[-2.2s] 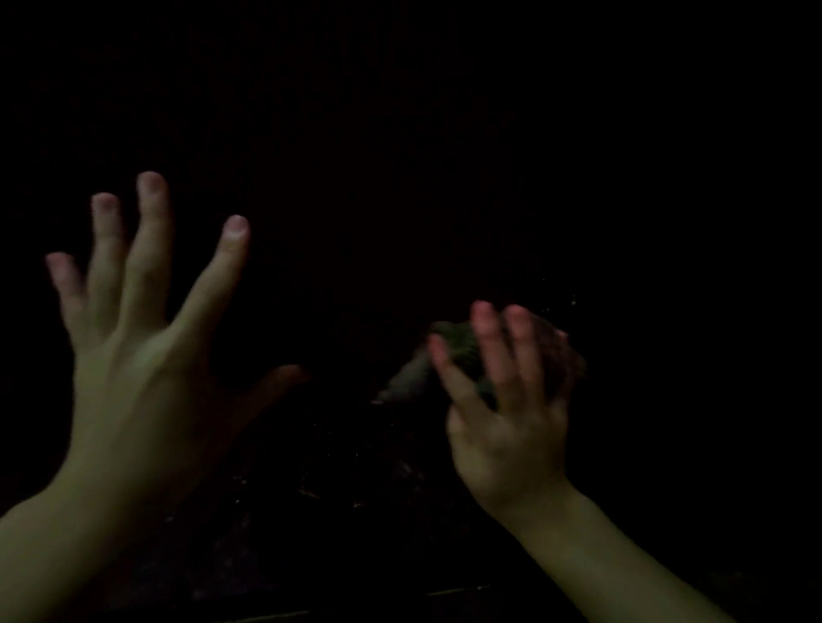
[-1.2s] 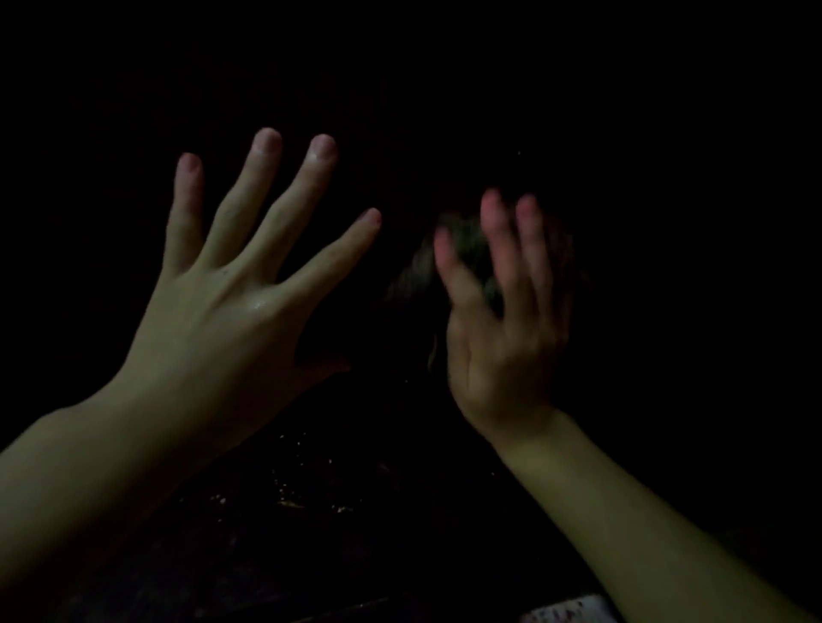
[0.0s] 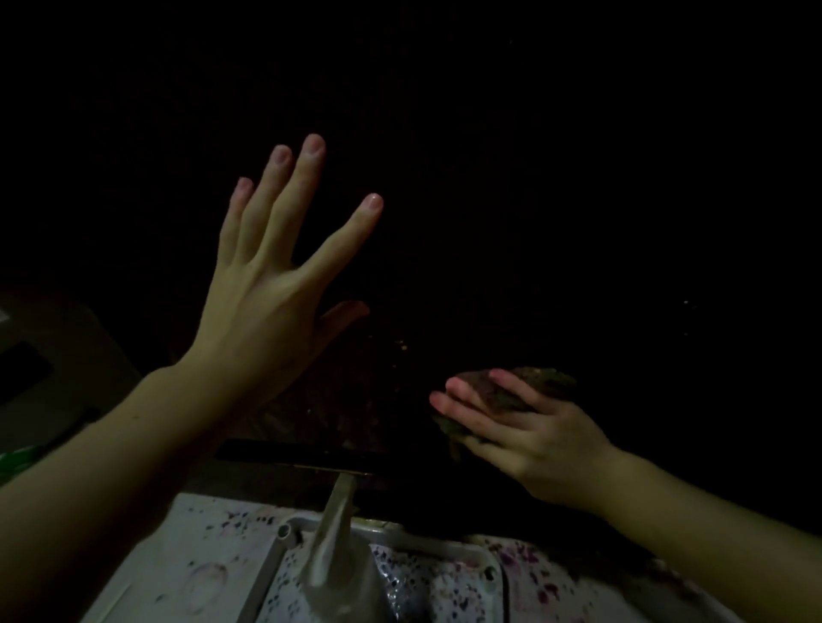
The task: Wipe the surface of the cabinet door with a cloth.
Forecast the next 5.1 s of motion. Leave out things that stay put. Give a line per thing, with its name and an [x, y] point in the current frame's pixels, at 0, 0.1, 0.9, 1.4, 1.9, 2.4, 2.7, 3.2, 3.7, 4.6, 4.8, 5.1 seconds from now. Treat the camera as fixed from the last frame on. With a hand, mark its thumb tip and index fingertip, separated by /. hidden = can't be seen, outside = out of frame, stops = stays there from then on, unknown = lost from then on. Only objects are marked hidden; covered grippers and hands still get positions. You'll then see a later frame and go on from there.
dark gray-green cloth: [501, 396] [489, 367] [393, 219] [354, 265] [312, 365] [294, 379] [216, 327] [212, 365] [240, 394] [320, 414] [297, 402] [367, 407]
left hand: [358, 293]/[363, 191] [348, 299]/[351, 198] [257, 328]/[236, 236] [221, 351]/[192, 246] [172, 344]/[145, 247] [144, 336]/[84, 239] [145, 316]/[85, 237] [146, 323]/[91, 241] [138, 330]/[99, 255] [154, 346]/[116, 261] [183, 362]/[158, 271] [231, 389]/[229, 307]
right hand: [489, 431]/[463, 409] [474, 395]/[447, 376] [373, 270]/[329, 237] [337, 303]/[302, 282] [305, 407]/[287, 381] [298, 435]/[277, 409] [218, 378]/[193, 357] [209, 421]/[192, 406] [243, 445]/[235, 430] [334, 447]/[334, 438] [296, 451]/[277, 439] [380, 455]/[348, 442]

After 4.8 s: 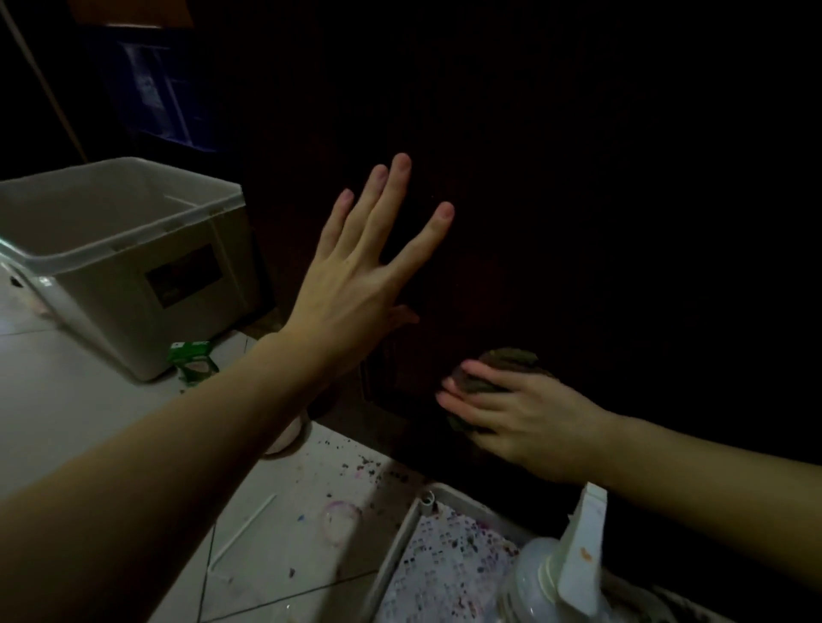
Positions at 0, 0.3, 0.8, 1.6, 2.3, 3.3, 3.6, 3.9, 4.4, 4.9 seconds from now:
dark gray-green cloth: [495, 376] [570, 404] [522, 407] [502, 421] [516, 426] [772, 548] [655, 439] outside [762, 465] [772, 462]
left hand: [404, 306]/[433, 202] [444, 346]/[494, 259] [452, 356]/[533, 278] [473, 367]/[537, 284] [476, 373]/[538, 282] [560, 413]/[713, 390] [597, 420]/[733, 382] [589, 423]/[751, 391] [638, 440]/[809, 399] [653, 447]/outside
right hand: [494, 430]/[460, 409] [583, 463]/[536, 434] [533, 461]/[503, 439] [501, 459]/[485, 453] [532, 466]/[511, 461] [793, 562]/[721, 525] [662, 502]/[608, 461] outside/[792, 557] [781, 524]/[712, 485] [761, 524]/[709, 489]

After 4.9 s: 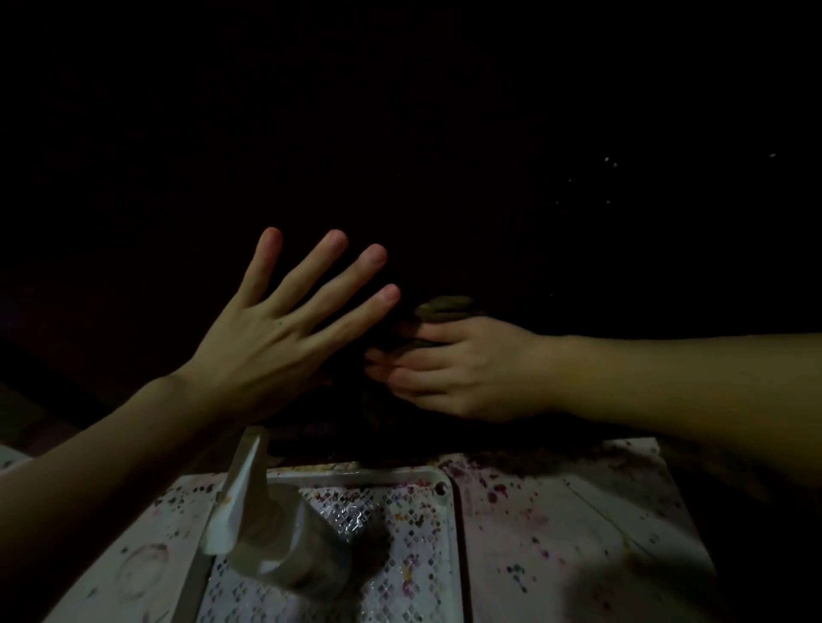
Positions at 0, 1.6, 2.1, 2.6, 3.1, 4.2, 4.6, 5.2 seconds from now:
dark gray-green cloth: [426, 328] hidden [548, 378] [573, 286] [617, 338] [608, 351] [574, 360] [687, 276]
left hand: [338, 360]/[389, 267] [382, 345]/[464, 274] [426, 349]/[472, 270] [419, 343]/[469, 269] [398, 338]/[500, 258] [472, 329]/[567, 236] [477, 333]/[572, 234] [502, 334]/[601, 247]

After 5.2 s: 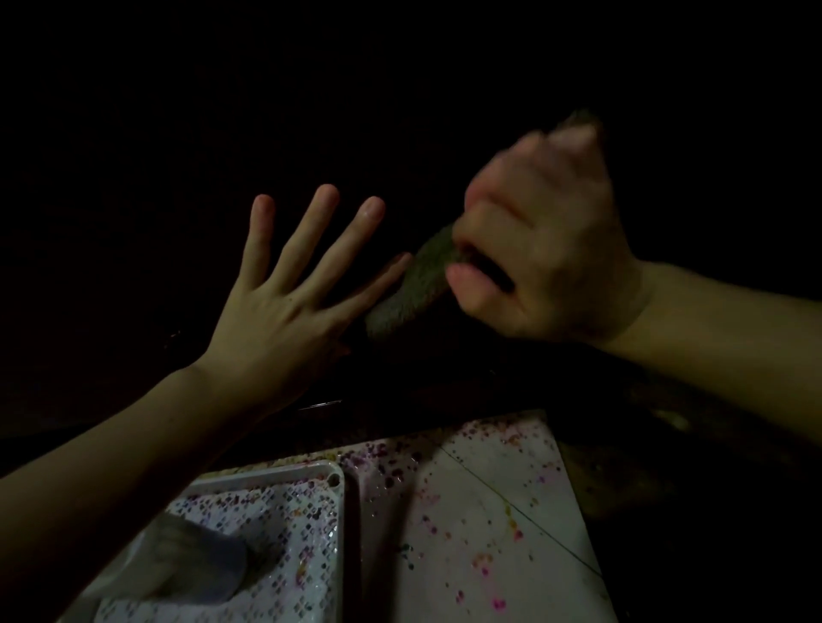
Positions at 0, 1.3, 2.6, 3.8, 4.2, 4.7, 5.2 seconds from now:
dark gray-green cloth: [452, 263] [458, 364] [460, 466] [432, 395] [432, 435] [442, 405] [449, 420]
left hand: [349, 328]/[400, 238] [354, 328]/[399, 239] [349, 336]/[401, 238] [404, 325]/[463, 250] [390, 326]/[446, 250] [393, 323]/[444, 250] [381, 321]/[441, 250]
right hand: [448, 237]/[471, 222] [439, 368]/[442, 322] [475, 449]/[460, 433] [472, 364]/[481, 366] [454, 381]/[459, 389] [478, 359]/[493, 360] [476, 386]/[486, 378]

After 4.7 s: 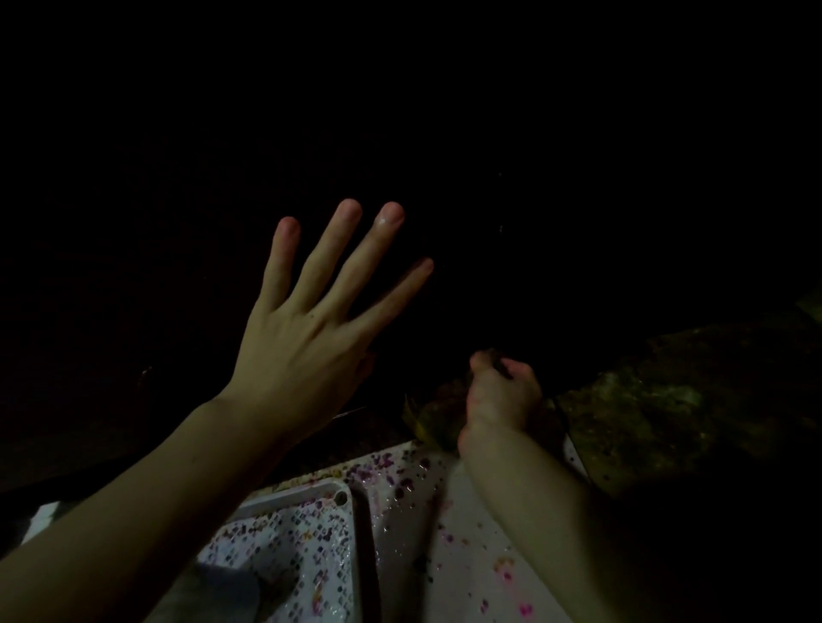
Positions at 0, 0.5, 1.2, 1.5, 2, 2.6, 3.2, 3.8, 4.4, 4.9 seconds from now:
dark gray-green cloth: [443, 409] [452, 422] [416, 442] [459, 388] [459, 358] [109, 241] [112, 399] [101, 341] [75, 400] outside
left hand: [378, 330]/[421, 247] [365, 330]/[418, 248] [351, 325]/[410, 241] [323, 328]/[375, 244] [191, 337]/[101, 201] [83, 378]/outside outside outside [38, 396]/outside outside
right hand: [475, 356]/[491, 355] [476, 384]/[486, 374] [444, 384]/[462, 373] [511, 349]/[518, 344] [489, 324]/[501, 310] [86, 169]/[47, 135] [107, 400]/[118, 390] outside outside outside

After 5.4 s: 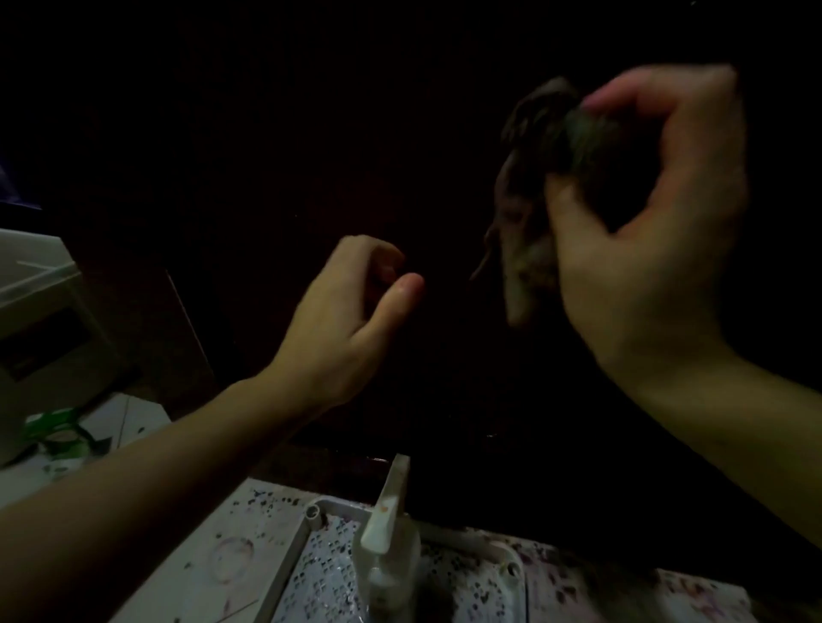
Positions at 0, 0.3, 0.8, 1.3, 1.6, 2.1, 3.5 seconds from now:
dark gray-green cloth: [559, 180] [468, 205] [514, 165] [494, 370] [434, 325] [538, 423] hidden
left hand: [415, 279]/[408, 257] [402, 290]/[360, 238] [406, 291]/[360, 231] [400, 289]/[337, 184] [334, 303]/[321, 231] [333, 378]/[337, 296] [429, 475]/[380, 464]
right hand: [566, 169]/[596, 114] [471, 195]/[467, 188] [523, 136]/[519, 128] [476, 407]/[453, 388] [419, 347]/[399, 339] [530, 459]/[530, 462] [440, 485]/[434, 488]

